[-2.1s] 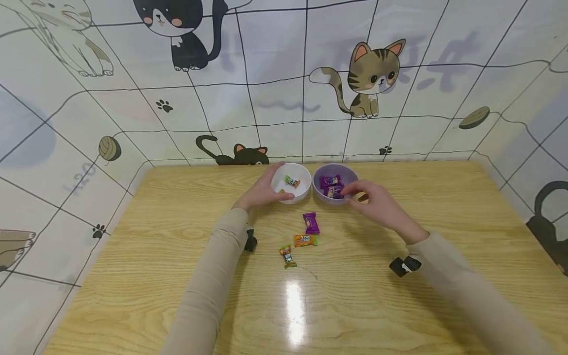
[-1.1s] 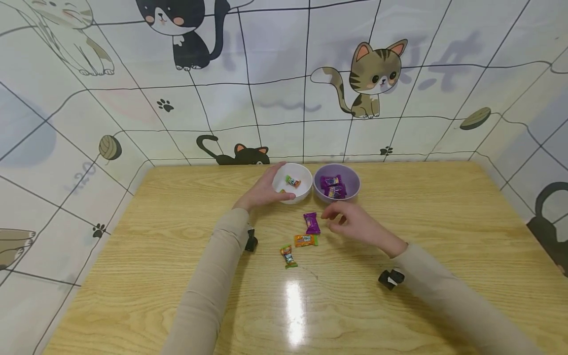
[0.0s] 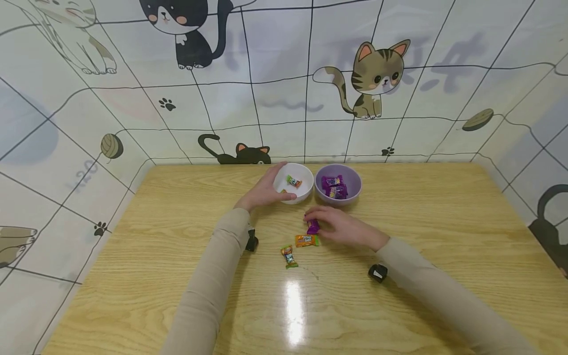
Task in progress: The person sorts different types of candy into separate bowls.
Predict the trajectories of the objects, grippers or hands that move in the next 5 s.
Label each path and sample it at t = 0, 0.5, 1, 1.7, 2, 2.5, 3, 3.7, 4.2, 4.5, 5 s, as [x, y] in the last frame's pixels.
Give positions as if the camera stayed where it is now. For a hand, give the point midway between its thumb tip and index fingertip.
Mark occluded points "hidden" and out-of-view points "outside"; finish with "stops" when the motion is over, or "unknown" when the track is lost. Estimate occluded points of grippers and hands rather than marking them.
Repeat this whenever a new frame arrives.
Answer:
purple wrapped candy: [312, 226] [315, 232] [314, 234] [323, 232] [328, 222] [337, 206] [338, 187] [337, 191] stops
right hand: [315, 227] [320, 231] [320, 235] [327, 233] [333, 224] [343, 208] [346, 191] [358, 191] [348, 210] [337, 220] [323, 233]

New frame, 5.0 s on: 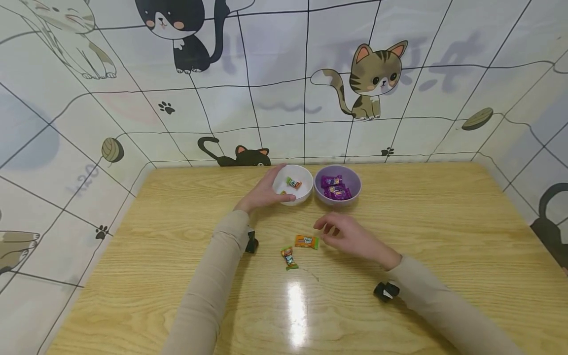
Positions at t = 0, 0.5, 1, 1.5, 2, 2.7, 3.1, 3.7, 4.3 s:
orange wrapped candy: [307, 242] [306, 241] [306, 241] [310, 239] [316, 231] [318, 216] [314, 206] [307, 188] [298, 178]
right hand: [323, 234] [312, 242] [312, 243] [315, 241] [321, 234] [323, 219] [321, 210] [314, 191] [304, 178]

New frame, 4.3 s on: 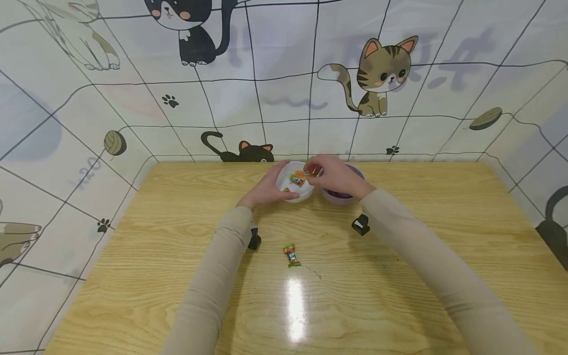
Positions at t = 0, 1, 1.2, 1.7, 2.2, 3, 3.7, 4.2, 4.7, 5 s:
orange wrapped candy: [303, 176] [294, 187] stops
right hand: [309, 176] [312, 203] [311, 209] [310, 223] [309, 234] [298, 250] [295, 258] [297, 259] [297, 255] [297, 250]

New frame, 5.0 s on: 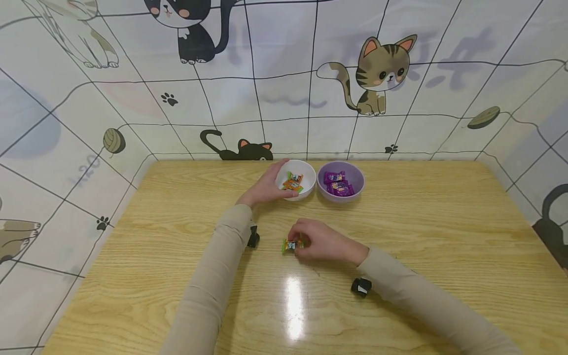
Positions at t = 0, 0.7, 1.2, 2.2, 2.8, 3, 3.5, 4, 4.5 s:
green and orange wrapped candy: [292, 246] [300, 231] [312, 211] [297, 182] stops
left hand: [297, 176] [297, 176] [297, 176] [296, 175] [296, 176] [295, 175] [275, 180] [266, 179] [266, 181]
right hand: [296, 247] [304, 233] [315, 215] [305, 170] [353, 184] [366, 184] [383, 192] [384, 186] [389, 185]

